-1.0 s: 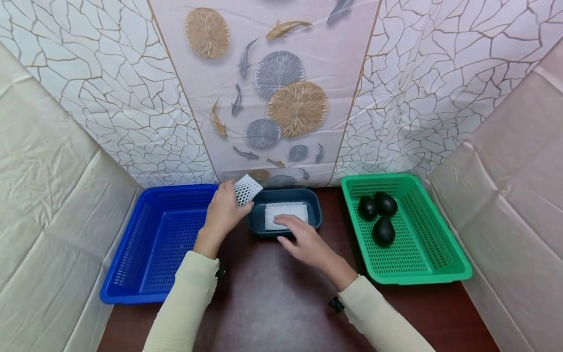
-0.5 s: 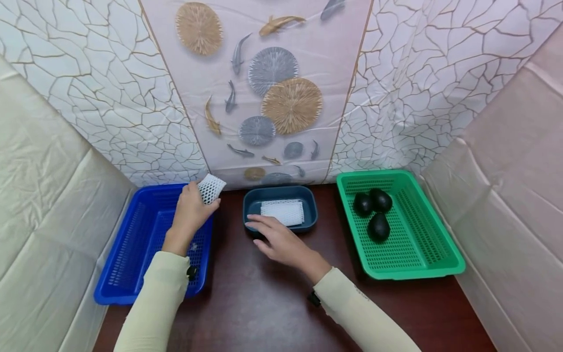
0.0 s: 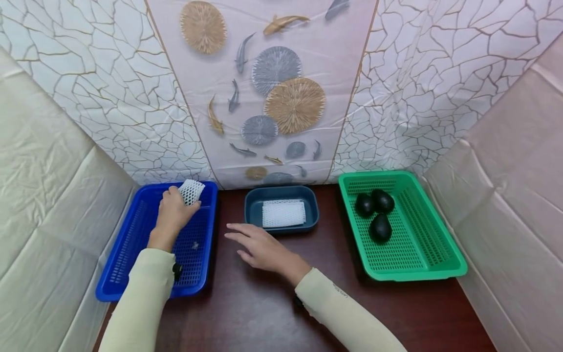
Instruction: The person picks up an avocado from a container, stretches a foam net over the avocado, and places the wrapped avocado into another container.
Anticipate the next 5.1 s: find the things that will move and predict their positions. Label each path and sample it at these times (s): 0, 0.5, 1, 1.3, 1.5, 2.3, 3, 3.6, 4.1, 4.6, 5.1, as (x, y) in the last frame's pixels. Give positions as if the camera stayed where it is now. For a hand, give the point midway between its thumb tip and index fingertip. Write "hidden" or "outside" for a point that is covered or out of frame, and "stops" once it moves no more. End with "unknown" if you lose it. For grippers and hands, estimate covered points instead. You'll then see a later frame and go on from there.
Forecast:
avocado wrapped in white foam net: (186, 196) (173, 206) (166, 213) (167, 215) (167, 216) (168, 216) (173, 220) (173, 224) (166, 225) stops
left hand: (194, 196) (179, 205) (172, 213) (173, 216) (173, 217) (174, 217) (177, 209) (186, 200) (204, 190) (226, 192) (246, 200)
right hand: (238, 242) (221, 254) (219, 261) (219, 261) (219, 261) (220, 264) (221, 265) (228, 256) (252, 241) (284, 231) (317, 219)

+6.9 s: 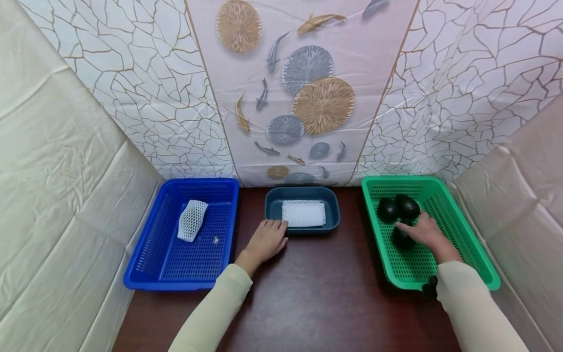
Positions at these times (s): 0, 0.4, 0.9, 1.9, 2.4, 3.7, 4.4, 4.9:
dark avocado: (403, 238) (403, 238) (405, 237) (407, 235) (409, 229) (369, 211) (332, 233) (321, 249)
right hand: (415, 216) (412, 221) (408, 225) (409, 225) (410, 221) (368, 210) (333, 231) (323, 248)

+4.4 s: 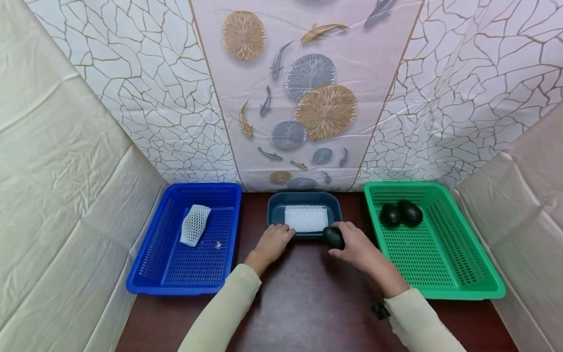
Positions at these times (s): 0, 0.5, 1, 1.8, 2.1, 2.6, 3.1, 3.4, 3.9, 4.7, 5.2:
dark avocado: (334, 238) (323, 254) (322, 260) (321, 261) (321, 259) (322, 261) (322, 261) (323, 261) stops
right hand: (336, 236) (326, 253) (325, 259) (324, 259) (323, 258) (323, 259) (323, 259) (325, 256) (326, 245) (327, 219) (326, 217)

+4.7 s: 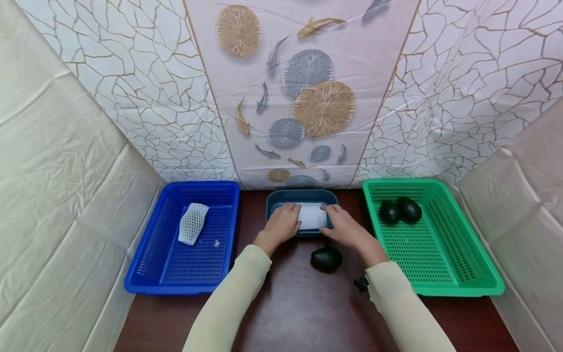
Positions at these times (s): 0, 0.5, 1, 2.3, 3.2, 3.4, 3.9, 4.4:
white foam net sleeve: (306, 216) (306, 217) (308, 217) (310, 212) (316, 216) (316, 216) (317, 219) (319, 225)
left hand: (306, 213) (307, 215) (307, 217) (307, 208) (313, 208) (313, 208) (318, 207) (328, 212)
right hand: (325, 217) (325, 214) (327, 214) (334, 210) (335, 211) (335, 214) stops

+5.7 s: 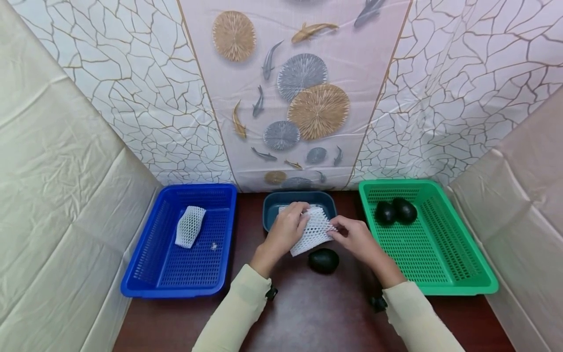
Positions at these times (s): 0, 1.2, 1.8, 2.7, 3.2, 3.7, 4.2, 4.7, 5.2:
white foam net sleeve: (311, 230) (315, 232) (312, 233) (315, 228) (308, 224) (302, 222) stops
left hand: (315, 211) (317, 216) (311, 215) (319, 229) (310, 225) (303, 223) stops
right hand: (332, 230) (333, 232) (335, 238) (332, 230) (337, 229) (330, 247) (329, 256) stops

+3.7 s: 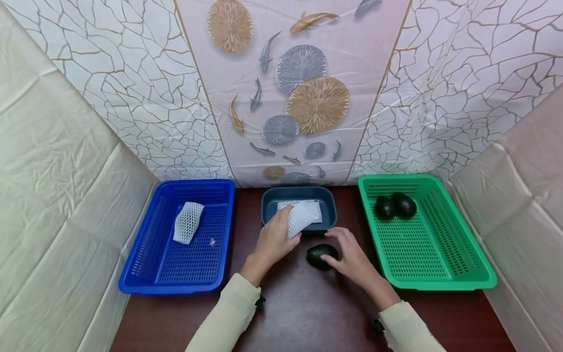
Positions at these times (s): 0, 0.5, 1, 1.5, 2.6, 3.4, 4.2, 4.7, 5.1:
dark avocado: (322, 256) (322, 256) (323, 256) (324, 252) (336, 218) (325, 216) (319, 224) (315, 226) (312, 228)
white foam net sleeve: (301, 218) (301, 219) (300, 220) (299, 220) (299, 216) (302, 220) (306, 225) stops
left hand: (302, 219) (302, 220) (302, 220) (300, 219) (300, 217) (303, 220) (307, 221) (312, 225) (315, 227)
right hand: (329, 244) (328, 252) (328, 253) (329, 249) (342, 218) (331, 215) (327, 223) stops

